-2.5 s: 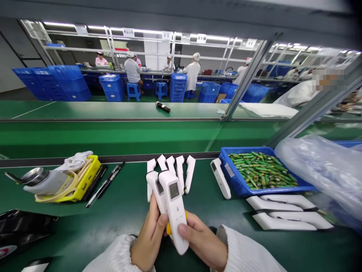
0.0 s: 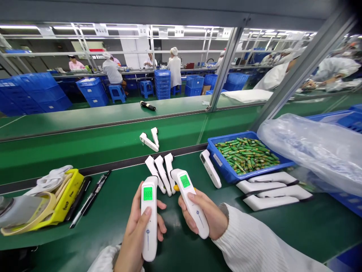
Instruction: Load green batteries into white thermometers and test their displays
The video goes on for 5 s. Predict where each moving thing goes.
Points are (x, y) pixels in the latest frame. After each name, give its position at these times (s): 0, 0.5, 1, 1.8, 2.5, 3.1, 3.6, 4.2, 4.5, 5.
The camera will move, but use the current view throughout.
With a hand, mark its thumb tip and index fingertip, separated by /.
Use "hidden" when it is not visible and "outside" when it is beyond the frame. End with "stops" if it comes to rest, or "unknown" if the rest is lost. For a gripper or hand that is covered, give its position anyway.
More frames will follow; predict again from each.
white thermometer: (149, 218) (151, 216) (157, 217) (157, 218) (161, 219) (159, 219) (148, 217) stops
white thermometer: (191, 203) (186, 205) (179, 207) (178, 209) (180, 208) (180, 207) (183, 204) (167, 215) (165, 215) (167, 217)
left hand: (152, 200)/(144, 185) (157, 206)/(145, 184) (162, 214)/(145, 188) (161, 213)/(145, 190) (160, 217)/(148, 192) (160, 216)/(148, 189) (150, 201)/(154, 190) (166, 218)/(156, 199) (165, 216)/(154, 201) (166, 217)/(153, 203)
right hand: (186, 191)/(185, 206) (183, 198)/(182, 204) (178, 212)/(169, 196) (180, 211)/(170, 198) (179, 212)/(173, 203) (178, 211)/(170, 203) (185, 193)/(182, 208) (168, 232)/(170, 236) (166, 237)/(170, 238) (164, 252)/(169, 255)

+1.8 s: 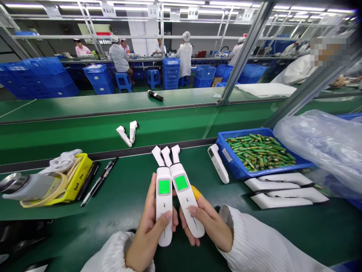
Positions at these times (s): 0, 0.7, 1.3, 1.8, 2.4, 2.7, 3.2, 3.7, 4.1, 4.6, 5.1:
white thermometer: (164, 206) (169, 208) (166, 208) (154, 205) (151, 209) (150, 208) (151, 209) (154, 211) (158, 216) (165, 215) (165, 214)
white thermometer: (187, 199) (189, 199) (188, 198) (193, 195) (174, 204) (172, 205) (174, 207) (176, 209) (181, 209) stops
left hand: (169, 202)/(152, 178) (167, 205)/(155, 180) (167, 205)/(155, 177) (158, 189)/(161, 179) (173, 207)/(162, 188) (172, 205)/(160, 189) (174, 206)/(160, 192) (176, 209)/(163, 193) (179, 212)/(168, 193) (165, 205)/(163, 187) (167, 206)/(166, 188)
right hand: (187, 202)/(176, 188) (186, 202)/(179, 193) (186, 201)/(177, 193) (192, 185)/(189, 199) (174, 220)/(175, 223) (173, 225)/(175, 225) (170, 238)/(174, 241) (169, 236)/(176, 241) (167, 240)/(163, 225) (173, 239)/(163, 206) (171, 236)/(163, 219)

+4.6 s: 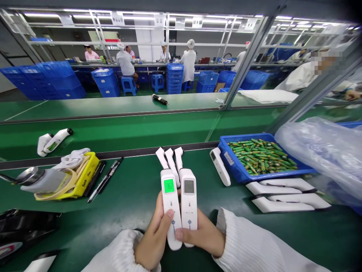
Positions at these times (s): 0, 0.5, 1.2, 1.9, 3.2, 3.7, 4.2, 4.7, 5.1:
white thermometer: (171, 208) (171, 207) (163, 198) (160, 192) (170, 129) stops
white thermometer: (189, 206) (188, 204) (180, 198) (180, 206) (164, 134) stops
white thermometer: (162, 159) (162, 159) (162, 159) (162, 159) (150, 172) (152, 176) (160, 202) (162, 200) (161, 199)
white thermometer: (179, 160) (179, 160) (179, 160) (179, 160) (179, 169) (202, 174) (198, 193) stops
left hand: (169, 203)/(167, 187) (171, 204)/(170, 187) (163, 195)/(161, 179) (162, 199)/(158, 178) (159, 191)/(161, 187) (150, 180)/(145, 170) (166, 191)/(170, 187) (163, 186)/(156, 171) (161, 186)/(157, 172)
right hand: (176, 234)/(166, 204) (174, 232)/(166, 217) (179, 211)/(174, 205) (186, 218)/(172, 211) (178, 166)/(177, 161) (197, 167)/(195, 167) (196, 182)/(193, 188) (196, 184)/(192, 189) (196, 184)/(194, 192)

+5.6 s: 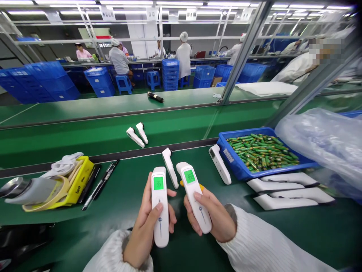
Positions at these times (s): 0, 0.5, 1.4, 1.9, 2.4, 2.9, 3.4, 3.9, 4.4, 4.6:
white thermometer: (160, 207) (159, 209) (165, 210) (165, 209) (169, 210) (168, 210) (164, 210) (157, 208) stops
white thermometer: (195, 197) (196, 196) (188, 203) (188, 203) (189, 202) (190, 202) (194, 199) (194, 198) (177, 203) (175, 205)
left hand: (161, 195)/(150, 174) (160, 194)/(155, 176) (170, 208)/(153, 179) (168, 206)/(152, 180) (166, 206)/(155, 181) (167, 206)/(157, 180) (166, 199)/(156, 176) (164, 197)/(170, 189) (174, 208)/(162, 190) (174, 208)/(162, 192)
right hand: (193, 189)/(190, 199) (193, 186)/(190, 193) (189, 204)/(177, 193) (189, 205)/(178, 193) (188, 204)/(178, 193) (187, 205)/(178, 193) (192, 192)/(185, 195) (193, 191)/(188, 197) (176, 219)/(170, 213) (173, 224)/(184, 235)

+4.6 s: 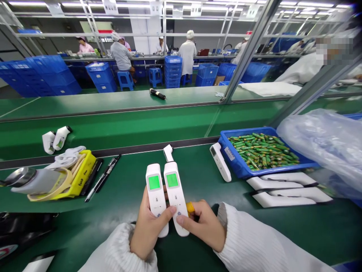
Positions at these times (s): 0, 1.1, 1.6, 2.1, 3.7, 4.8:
white thermometer: (157, 199) (162, 203) (164, 205) (169, 201) (166, 197) (175, 122)
white thermometer: (176, 199) (179, 203) (183, 204) (190, 203) (179, 211) (168, 127)
white thermometer: (169, 154) (169, 154) (169, 154) (169, 154) (169, 154) (170, 174)
left hand: (176, 201)/(163, 186) (179, 206)/(168, 190) (180, 203)/(170, 187) (168, 199)/(168, 183) (161, 200)/(163, 176) (172, 195)/(176, 184)
right hand: (174, 217)/(184, 227) (169, 229)/(173, 235) (166, 229)/(164, 223) (173, 224)/(166, 200) (182, 218)/(169, 203) (205, 152)/(203, 147)

